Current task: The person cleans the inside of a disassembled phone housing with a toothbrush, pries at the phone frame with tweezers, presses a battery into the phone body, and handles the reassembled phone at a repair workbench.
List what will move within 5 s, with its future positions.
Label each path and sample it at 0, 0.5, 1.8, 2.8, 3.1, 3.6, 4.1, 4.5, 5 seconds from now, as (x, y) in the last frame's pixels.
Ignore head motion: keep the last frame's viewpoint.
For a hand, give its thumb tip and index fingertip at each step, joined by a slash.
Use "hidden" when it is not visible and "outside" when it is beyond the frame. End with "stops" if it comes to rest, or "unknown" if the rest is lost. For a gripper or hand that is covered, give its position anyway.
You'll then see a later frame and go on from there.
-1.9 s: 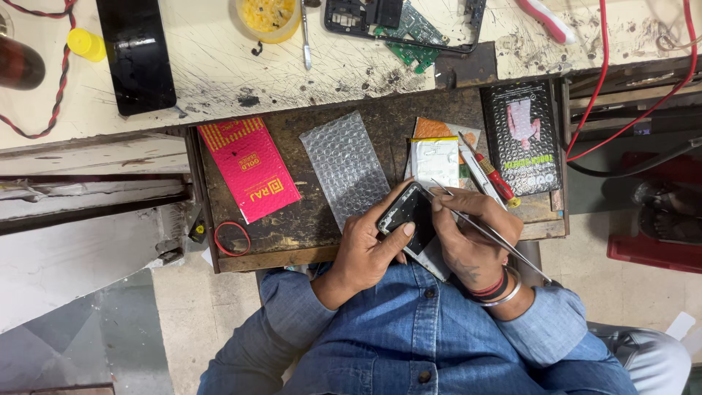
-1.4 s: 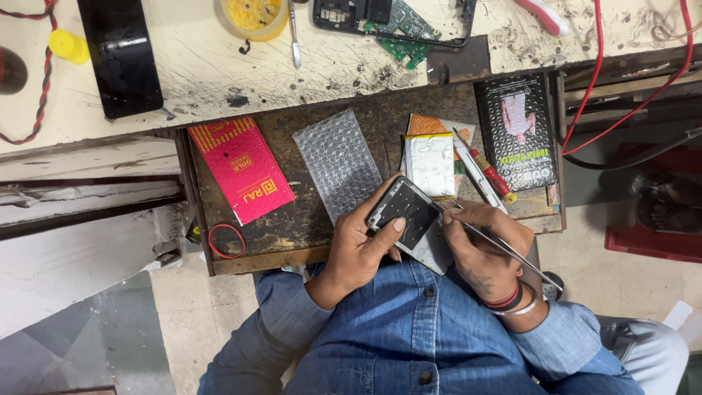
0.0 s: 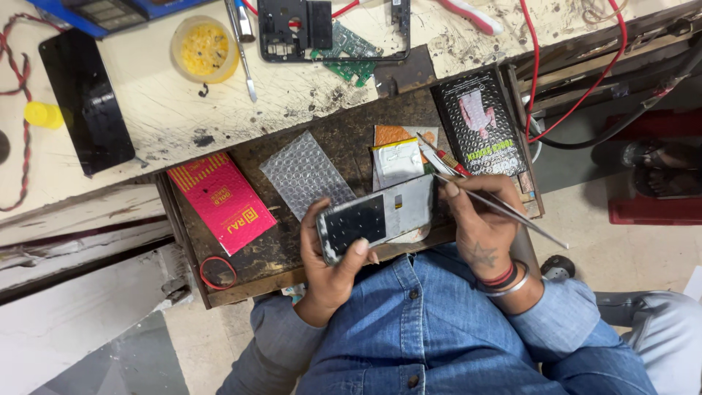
silver and black phone frame: (378, 218) (373, 216) (398, 259) (399, 264) (398, 266) (396, 265) (395, 266) stops
long metal tweezers: (501, 208) (490, 197) (484, 238) (483, 243) (482, 246) (480, 247) (481, 250) (478, 260) (475, 263)
left hand: (361, 242)/(327, 198) (368, 248)/(336, 202) (377, 232)/(400, 183) (383, 239)/(402, 189) (383, 239)/(401, 190) (381, 241)/(400, 192) (381, 244)/(398, 196) (381, 249)/(396, 199) (380, 252)/(389, 203)
right hand: (454, 186)/(465, 184) (446, 179)/(459, 176) (430, 212)/(440, 209) (419, 218)/(432, 217) (417, 223)/(431, 222) (415, 224)/(428, 222) (416, 225)/(430, 224) (415, 231)/(425, 226) (413, 224)/(427, 225)

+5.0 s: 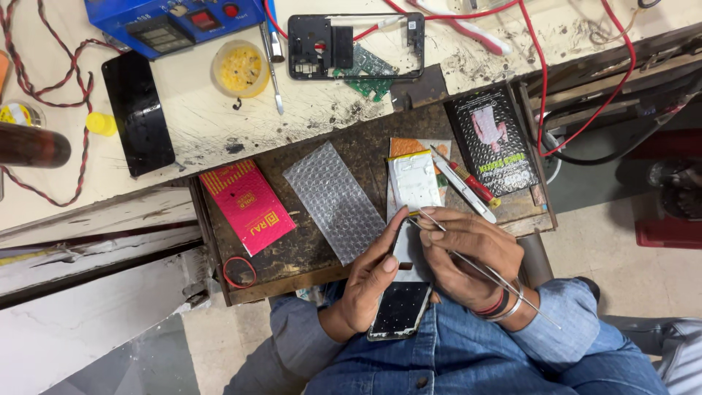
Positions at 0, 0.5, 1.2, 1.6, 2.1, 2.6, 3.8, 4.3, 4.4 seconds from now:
long metal tweezers: (485, 271) (485, 273) (488, 275) (479, 278) (491, 256) (489, 258) (483, 257) (480, 261) (480, 261)
left hand: (392, 259)/(403, 212) (391, 261)/(401, 214) (383, 263)/(389, 213) (390, 265)/(398, 215) (385, 257)/(403, 210) stops
right hand: (424, 232)/(438, 233) (425, 232)/(439, 236) (430, 229)/(446, 234) (419, 245)/(429, 241) (434, 231)/(451, 227) (430, 234)/(445, 234) (425, 239)/(439, 239) (419, 242)/(436, 242) (419, 242)/(436, 242)

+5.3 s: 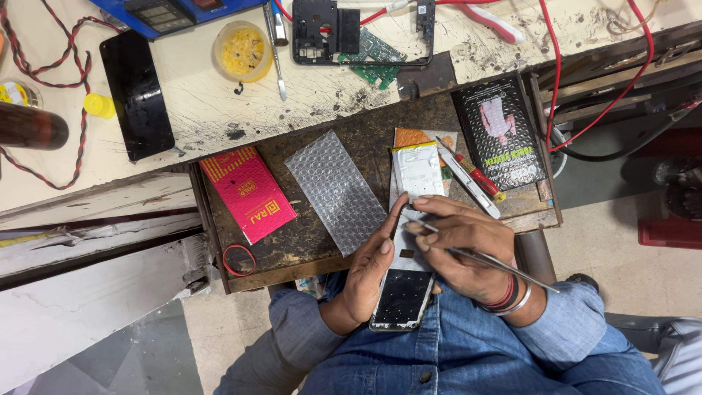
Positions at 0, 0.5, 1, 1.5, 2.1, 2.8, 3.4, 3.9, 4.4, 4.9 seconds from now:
silver and black phone frame: (408, 268) (411, 268) (408, 267) (406, 262) (339, 243) (346, 233) (366, 253) (334, 217) (327, 210) (325, 205)
long metal tweezers: (483, 256) (486, 254) (480, 253) (472, 259) (505, 153) (474, 143) stops
left hand: (389, 239)/(407, 198) (391, 242)/(410, 201) (387, 238)/(409, 200) (381, 235)/(401, 193) (304, 234)/(310, 179) (308, 216)/(351, 193) (361, 227)/(372, 191) (330, 250)/(322, 177) (331, 230)/(315, 172) (314, 211)/(321, 173)
right hand: (420, 240)/(434, 238) (429, 233)/(445, 231) (424, 235)/(438, 235) (416, 246)/(426, 244) (511, 182)/(518, 161) (486, 178)/(487, 166) (399, 225)/(391, 218) (393, 205)/(383, 202) (421, 206)/(406, 191) (481, 157)/(472, 143)

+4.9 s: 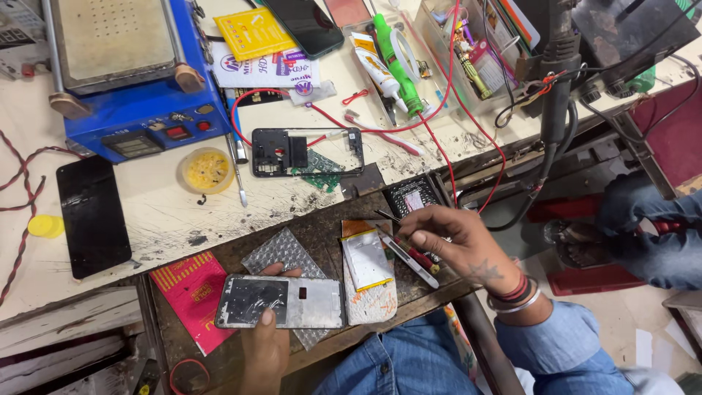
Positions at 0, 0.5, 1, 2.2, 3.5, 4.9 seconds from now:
silver and black phone frame: (281, 302) (286, 309) (286, 315) (294, 318) (347, 317) (369, 331)
pink and white toothbrush: (383, 135) (383, 135) (383, 135) (383, 135) (403, 320) (408, 234)
left hand: (270, 310)/(273, 270) (265, 309)/(281, 272) (261, 312)/(288, 275) (263, 310)/(307, 274) (300, 303)/(340, 263) (323, 314)/(390, 297)
right hand: (416, 237)/(407, 226) (411, 214)/(408, 197) (415, 259)/(417, 246) (382, 227)/(381, 217) (447, 313)/(412, 310) (435, 252)/(421, 251)

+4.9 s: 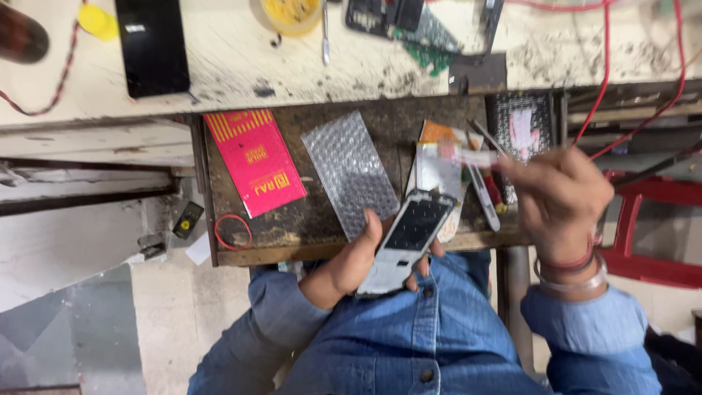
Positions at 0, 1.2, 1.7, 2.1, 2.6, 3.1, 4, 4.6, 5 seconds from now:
silver and black phone frame: (406, 244) (390, 247) (390, 245) (385, 238) (395, 237) (364, 225) (282, 173) (333, 207) (331, 199)
pink and white toothbrush: (499, 160) (480, 206) (496, 199) (460, 243) (470, 218) (440, 232) (359, 244) (393, 195) (393, 184)
left hand: (366, 213)/(436, 219) (358, 232)/(418, 220) (361, 231)/(418, 219) (382, 222)/(407, 207) (387, 233)/(411, 204) (335, 216)/(383, 184) (243, 155)/(304, 130) (285, 156)/(347, 143) (283, 163)/(336, 153)
right hand: (508, 189)/(494, 183) (480, 205)/(480, 196) (500, 198)/(500, 193) (476, 243)/(456, 239) (489, 218)/(475, 210) (461, 232)/(440, 225) (383, 248)/(370, 243) (421, 211)/(397, 199) (420, 201)/(400, 190)

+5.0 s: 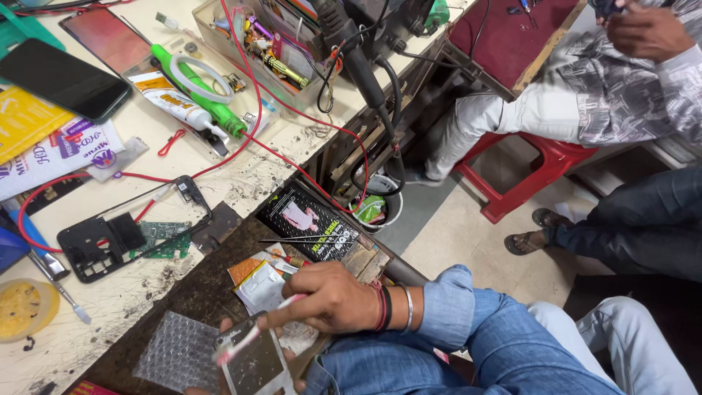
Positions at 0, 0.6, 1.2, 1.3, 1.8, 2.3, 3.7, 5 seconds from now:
silver and black phone frame: (257, 364) (255, 359) (247, 361) (250, 362) (309, 388) (285, 377) (134, 187) (134, 187)
pink and white toothbrush: (263, 325) (303, 372) (269, 283) (279, 316) (305, 377) (332, 283) (297, 252) (297, 252)
teal smartphone: hidden hidden hidden hidden hidden hidden (519, 82) (268, 306)
left hand: (183, 382)/(230, 323) (208, 350)/(268, 312) (202, 335)/(268, 308) (201, 338)/(269, 311) (237, 384)/(324, 344) (221, 381)/(262, 309) (165, 192)/(102, 148) (209, 314)/(279, 252)
right hand: (299, 313)/(273, 323) (318, 388)/(315, 382) (306, 294)/(281, 294) (297, 327)/(295, 329) (341, 366)/(320, 365) (360, 272)/(344, 267) (545, 117)/(514, 118) (333, 281)/(324, 265)

